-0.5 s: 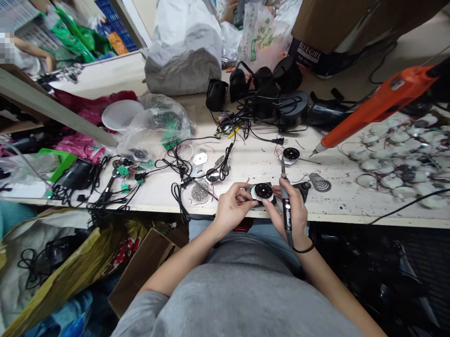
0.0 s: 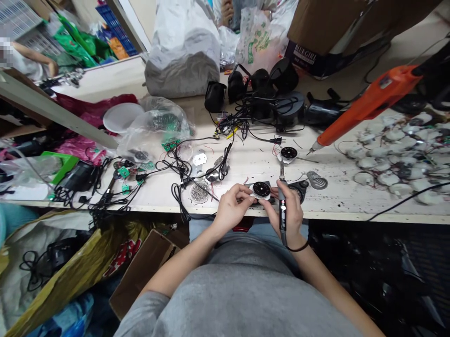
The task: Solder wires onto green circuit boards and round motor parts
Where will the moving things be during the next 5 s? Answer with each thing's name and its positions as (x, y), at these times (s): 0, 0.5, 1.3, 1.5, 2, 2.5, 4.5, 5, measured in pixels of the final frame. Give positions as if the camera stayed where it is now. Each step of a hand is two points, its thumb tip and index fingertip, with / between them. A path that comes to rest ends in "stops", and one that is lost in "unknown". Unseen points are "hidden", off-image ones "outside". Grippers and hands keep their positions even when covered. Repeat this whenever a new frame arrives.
soldering iron: (283, 208) (335, 253) (319, 247) (317, 246) (313, 245) (311, 245) hidden hidden
green circuit board with black cord: hidden hidden hidden hidden hidden hidden outside (132, 100)
left hand: (254, 197)/(252, 194) (255, 206)/(253, 199) (256, 206)/(254, 196) (256, 205)/(255, 195) (256, 205)/(256, 195) (257, 207)/(257, 194) outside (133, 97)/(135, 90)
right hand: (262, 198)/(277, 179) (305, 234)/(293, 230) (291, 230)/(281, 224) (290, 229)/(279, 223) (287, 227)/(277, 223) (285, 228)/(276, 222) unknown

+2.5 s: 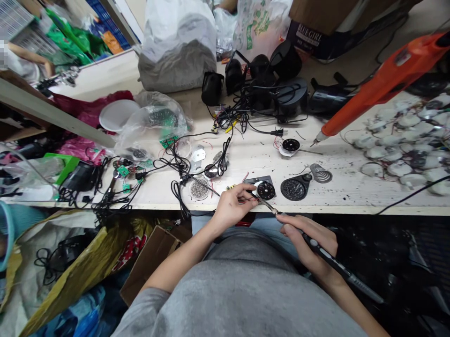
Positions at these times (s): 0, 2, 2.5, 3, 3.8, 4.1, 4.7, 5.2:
soldering iron: (313, 242) hidden hidden (326, 241) (309, 244) (287, 220) (279, 204) (281, 207)
green circuit board with black cord: hidden outside (125, 97) (135, 102) (148, 109) stops
clear plastic bag of circuit boards: (153, 124) (153, 124) (153, 124) (164, 119) (160, 126) stops
left hand: (257, 202)/(257, 190) outside (125, 94)/(127, 86) (164, 112)/(163, 108) (237, 182)/(245, 176) (238, 186)/(249, 178) (249, 193)/(253, 190) (242, 199)/(248, 202)

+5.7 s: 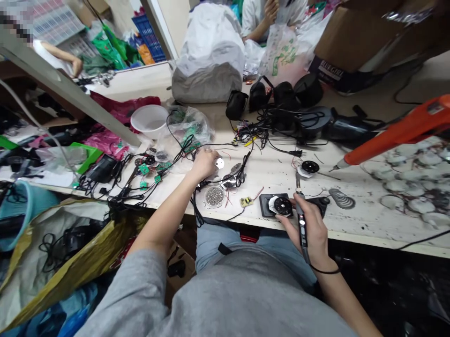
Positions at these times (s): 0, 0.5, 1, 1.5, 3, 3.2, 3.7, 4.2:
soldering iron: (302, 225) (310, 201) (293, 185) (310, 203) (366, 270) (363, 269) (357, 268) (370, 278)
round black and silver motor part: (281, 205) (289, 185) (278, 177) stops
white octagonal plate: (219, 163) (265, 199) (273, 204) (278, 204) stops
small wired board with yellow components: (246, 200) (246, 200) (246, 200) (246, 200) (248, 191) (245, 193) (253, 210) hidden
left hand: (214, 165)/(220, 158) (254, 192)/(253, 193) (268, 214)/(274, 214) (272, 219)/(278, 214) (249, 192)/(257, 186) (256, 191)/(258, 191) (267, 197)/(261, 198) (272, 200)/(264, 200)
right hand: (279, 213)/(296, 192) (284, 192)/(302, 170) (276, 183)/(284, 162) (291, 193)/(302, 172) (335, 241)/(333, 231) (335, 241)/(332, 230) (331, 240)/(327, 232) (332, 240)/(332, 228)

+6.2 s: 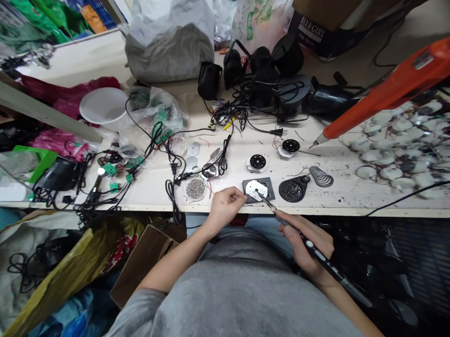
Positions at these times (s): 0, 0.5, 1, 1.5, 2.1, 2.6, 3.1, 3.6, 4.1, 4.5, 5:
soldering iron: (310, 245) (308, 244) (305, 242) (303, 240) (301, 241) (310, 244) (309, 242) (273, 218) (276, 220) (308, 246) (301, 244)
right hand: (286, 226)/(277, 212) (284, 226)/(274, 213) (282, 224)/(270, 212) (279, 223)/(269, 213) (278, 223)/(268, 214) (286, 225)/(275, 215) (285, 224)/(275, 213) (257, 207)/(260, 190) (261, 210)/(262, 191) (284, 227)/(274, 214) (280, 227)/(270, 216)

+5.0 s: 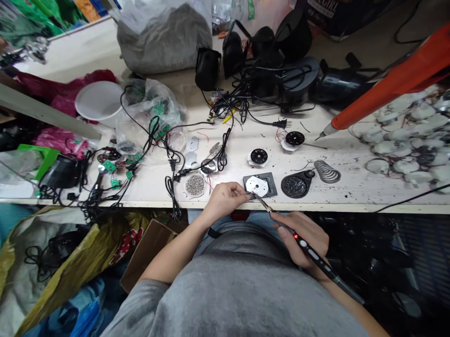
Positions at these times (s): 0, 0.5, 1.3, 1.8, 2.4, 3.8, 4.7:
soldering iron: (302, 243) (298, 244) (308, 246) (316, 246) (314, 235) (278, 207) (304, 239)
round black and silver motor part: (258, 157) (258, 157) (258, 157) (258, 157) (245, 156) (234, 177) (234, 177)
left hand: (252, 196)/(244, 198) (252, 196)/(244, 198) (251, 196)/(244, 198) (248, 165)/(249, 161) (249, 167)/(241, 168) (254, 196)/(252, 198) (255, 197)/(256, 201)
right hand: (281, 225)/(270, 214) (277, 225)/(268, 215) (285, 226)/(277, 214) (292, 223)/(284, 211) (291, 213)/(286, 201) (261, 194)/(262, 183) (285, 218)/(280, 207)

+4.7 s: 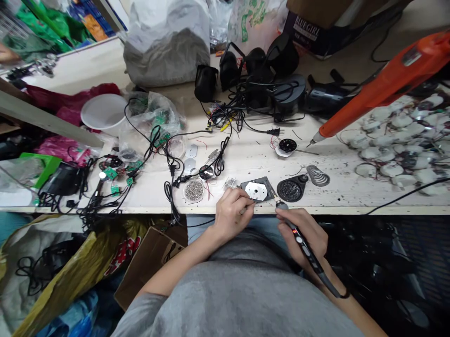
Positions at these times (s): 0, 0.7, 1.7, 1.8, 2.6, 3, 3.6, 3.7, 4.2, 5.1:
soldering iron: (299, 240) (311, 247) (313, 245) (314, 244) (316, 242) (329, 247) (318, 234) (319, 239) (316, 240) (320, 238)
right hand: (281, 220)/(275, 210) (288, 229)/(279, 217) (287, 227)/(278, 216) (287, 226)/(278, 215) (287, 224)/(278, 214) (300, 226)/(292, 212) (286, 218)/(278, 211) (289, 222)/(282, 217) stops

